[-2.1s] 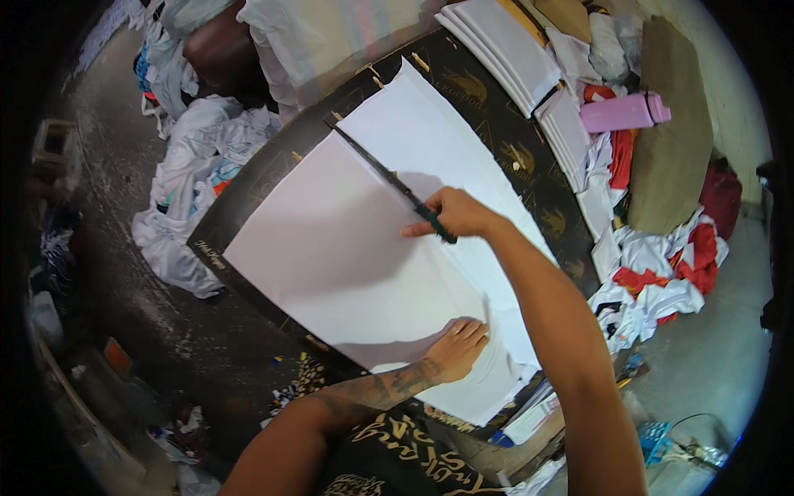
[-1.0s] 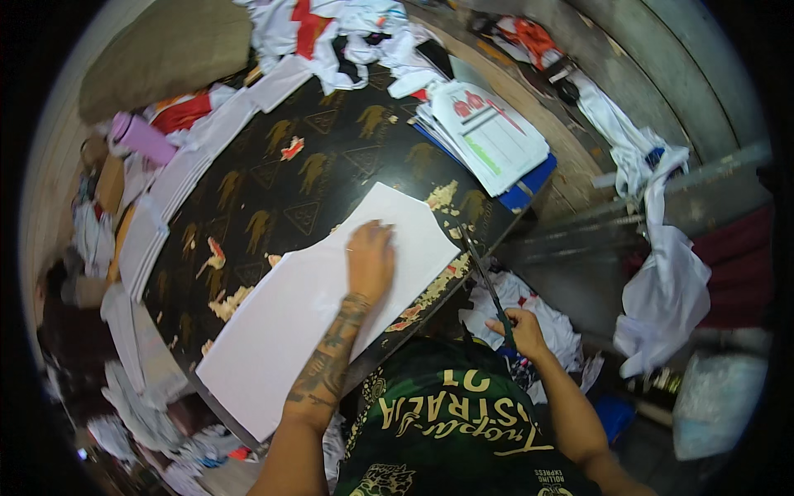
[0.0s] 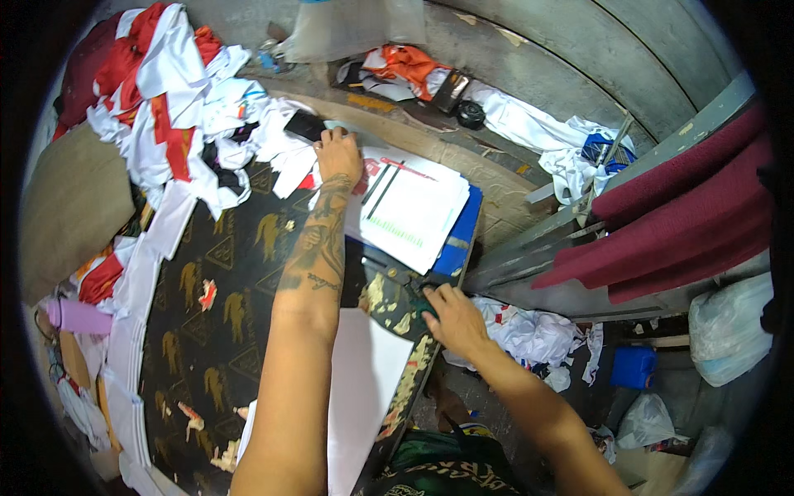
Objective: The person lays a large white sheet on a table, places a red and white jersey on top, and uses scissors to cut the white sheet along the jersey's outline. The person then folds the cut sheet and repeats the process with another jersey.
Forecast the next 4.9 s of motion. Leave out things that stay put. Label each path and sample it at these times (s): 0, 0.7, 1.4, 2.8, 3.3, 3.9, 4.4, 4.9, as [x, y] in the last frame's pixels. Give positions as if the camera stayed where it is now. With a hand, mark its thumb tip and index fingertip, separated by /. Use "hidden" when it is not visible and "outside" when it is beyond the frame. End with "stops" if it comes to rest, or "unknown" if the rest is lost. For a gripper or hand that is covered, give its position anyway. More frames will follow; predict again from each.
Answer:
green-handled scissors: [409, 280] [409, 290] [409, 290] [409, 290] [441, 325] [451, 418] [433, 411] [406, 424]
large white fabric panel: [354, 391] [354, 391] [354, 391] [354, 391] [354, 391] [316, 419] [316, 419] [311, 410]
pale green neckline template: [335, 126] [401, 387] [402, 419] [387, 348] stops
left hand: [357, 151]/[352, 137] [395, 355]/[395, 333] [381, 398]/[392, 383] [369, 335]/[364, 317] [380, 382]/[372, 371] [379, 404]/[375, 401] [374, 412]/[368, 405] [372, 414]/[370, 405]
right hand: [427, 316]/[429, 291] [405, 362]/[402, 353] [393, 411]/[392, 402] [416, 343]/[427, 342] [448, 358]/[464, 342] [462, 446]/[465, 429] [439, 440]/[457, 427] [397, 456]/[416, 454]

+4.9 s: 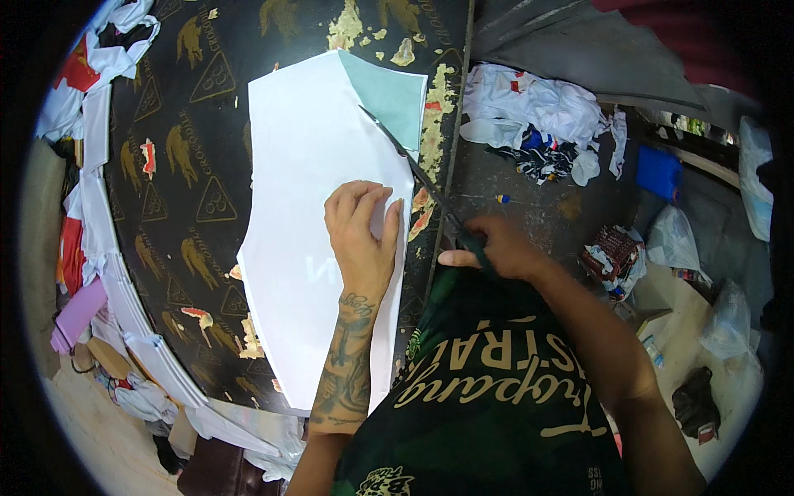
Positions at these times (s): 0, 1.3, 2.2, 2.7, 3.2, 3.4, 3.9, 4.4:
green-handled scissors: [444, 208] [403, 40] [382, 4] stops
large white fabric panel: [310, 229] [309, 261] [322, 253] [331, 297] [357, 370] [350, 339] [388, 382] [199, 372]
pale green neckline template: [388, 99] [388, 99] outside outside stops
left hand: [393, 205]/[388, 193] [400, 209]/[399, 183] [401, 163]/[389, 172] [418, 153]/[413, 153] [393, 376]/[396, 372] [402, 327]/[402, 334] [479, 388]/[467, 394] [288, 444]/[282, 440]
right hand: [442, 261]/[465, 254] [433, 71]/[445, 54] outside [280, 78]/[268, 75] [272, 396]/[263, 367] [269, 281]/[261, 261] [353, 259]/[333, 254] [122, 126]/[115, 121]

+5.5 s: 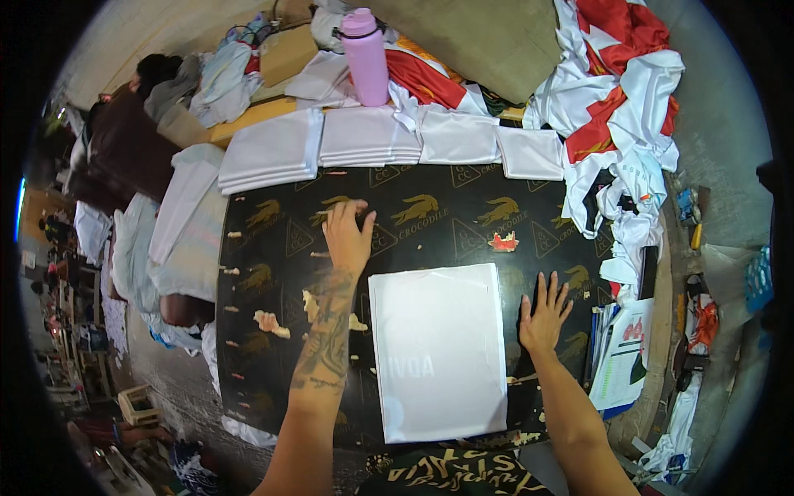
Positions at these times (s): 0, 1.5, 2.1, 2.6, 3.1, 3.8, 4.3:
small folded white fabric: [531, 153] [519, 205] [581, 167] [536, 255] [535, 262] [560, 345] [491, 406]
left hand: [375, 216]/[367, 207] [503, 229]/[492, 212] [580, 166]/[565, 137] [497, 232]/[500, 211] [504, 276]/[506, 268] [501, 385]/[506, 378] [402, 417]/[393, 404]
right hand: [527, 299]/[544, 276] [516, 303]/[535, 279] [516, 303]/[534, 279] [555, 298]/[560, 289] [571, 282]/[568, 266] [601, 367]/[600, 353] [568, 385]/[568, 377]

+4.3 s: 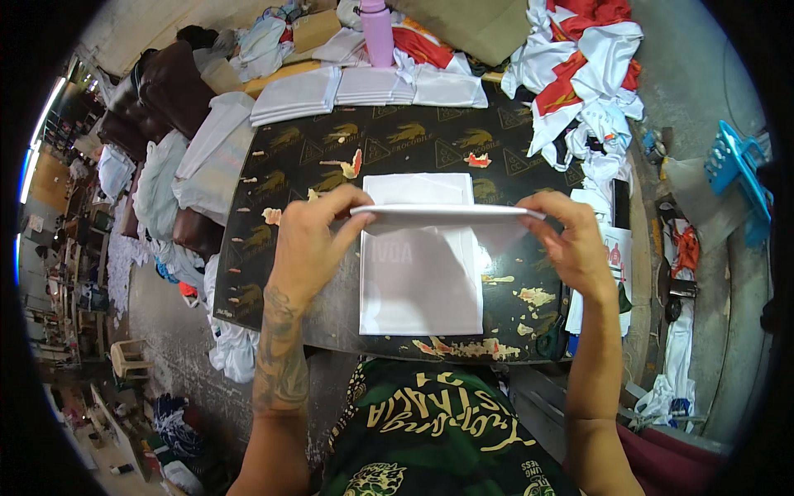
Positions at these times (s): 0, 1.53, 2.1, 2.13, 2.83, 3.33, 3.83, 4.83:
large white fabric panel: [419, 275] [388, 241] [292, 96] stops
red and white Preston jersey panel: [571, 81] [571, 81] [571, 81] [571, 81] [571, 81] [578, 81] [469, 212] [241, 316]
left hand: [370, 220]/[364, 209] [352, 251]/[340, 243] [261, 95]/[252, 91] [265, 102]/[257, 98] [430, 206]/[420, 180] unknown
right hand: [525, 227]/[521, 213] [440, 225]/[448, 222] [327, 75]/[338, 70] [331, 82]/[342, 77] [566, 134]/[563, 146] [609, 81]/[613, 89] [435, 324]/[434, 334] [355, 371]/[329, 347]

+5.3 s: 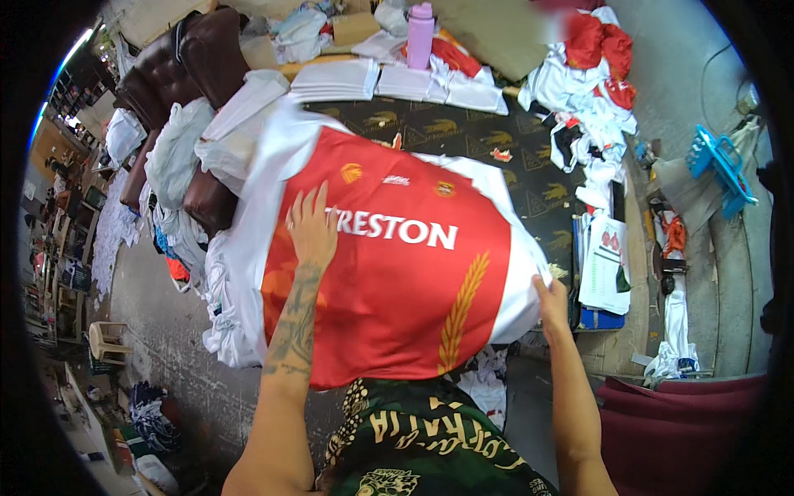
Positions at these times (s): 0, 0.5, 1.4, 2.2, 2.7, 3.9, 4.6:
green-handled scissors: hidden hidden hidden [560, 370] [559, 378] [491, 341] [436, 306]
red and white Preston jersey panel: [391, 260] [383, 236] [408, 202] [430, 219] [443, 237] [438, 238] [413, 226]
white fabric strip: hidden hidden hidden hidden hidden [460, 338] [423, 315]
left hand: [338, 210]/[324, 183] [308, 206]/[282, 198] [342, 177]/[324, 156] [480, 341]/[476, 334] [474, 350]/[474, 349] [486, 364]/[484, 364] [486, 353]/[488, 354]
right hand: [536, 278]/[533, 277] [462, 284]/[476, 255] [545, 276]/[568, 258] [580, 395]/[578, 392] [569, 403]/[567, 390] [499, 370]/[510, 368] [443, 332]/[466, 334]

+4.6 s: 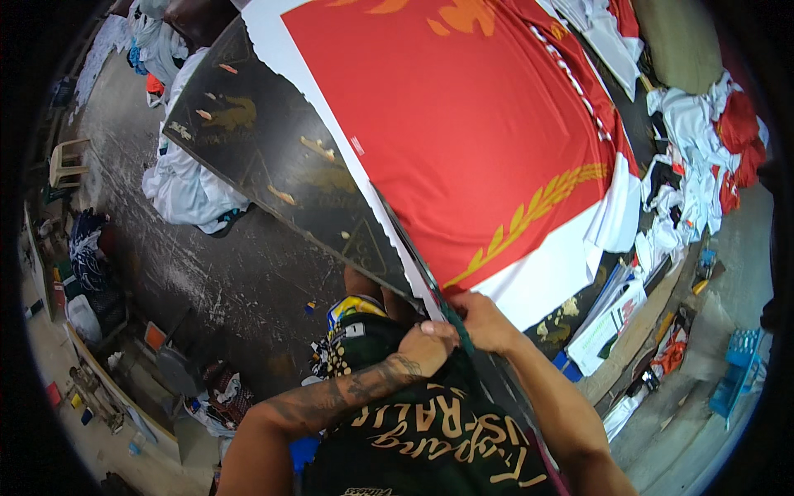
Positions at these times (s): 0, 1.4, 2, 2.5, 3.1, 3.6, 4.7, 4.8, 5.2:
green-handled scissors: [432, 288] [316, 75] [258, 4] [571, 240] [568, 324] [566, 334] hidden hidden hidden
red and white Preston jersey panel: [453, 143] [469, 119] [482, 110] [461, 118] [510, 140] [519, 158] [724, 222] stops
white fabric strip: [403, 254] [380, 192] [380, 134] [303, 161] hidden hidden hidden hidden hidden
left hand: [450, 343]/[450, 341] [437, 378]/[434, 369] [446, 340]/[444, 334] [325, 203]/[316, 197] [428, 218]/[425, 158] [419, 115]/[412, 99] [476, 213]/[459, 145] [481, 215]/[453, 148] [488, 219]/[466, 150]
right hand: [422, 325]/[444, 325] [302, 113]/[350, 153] [267, 20]/[305, 38] [551, 247]/[551, 264] [544, 334]/[550, 337] [501, 280]/[560, 257] [707, 175]/[709, 178] [708, 146]/[711, 149] [727, 146]/[735, 144]

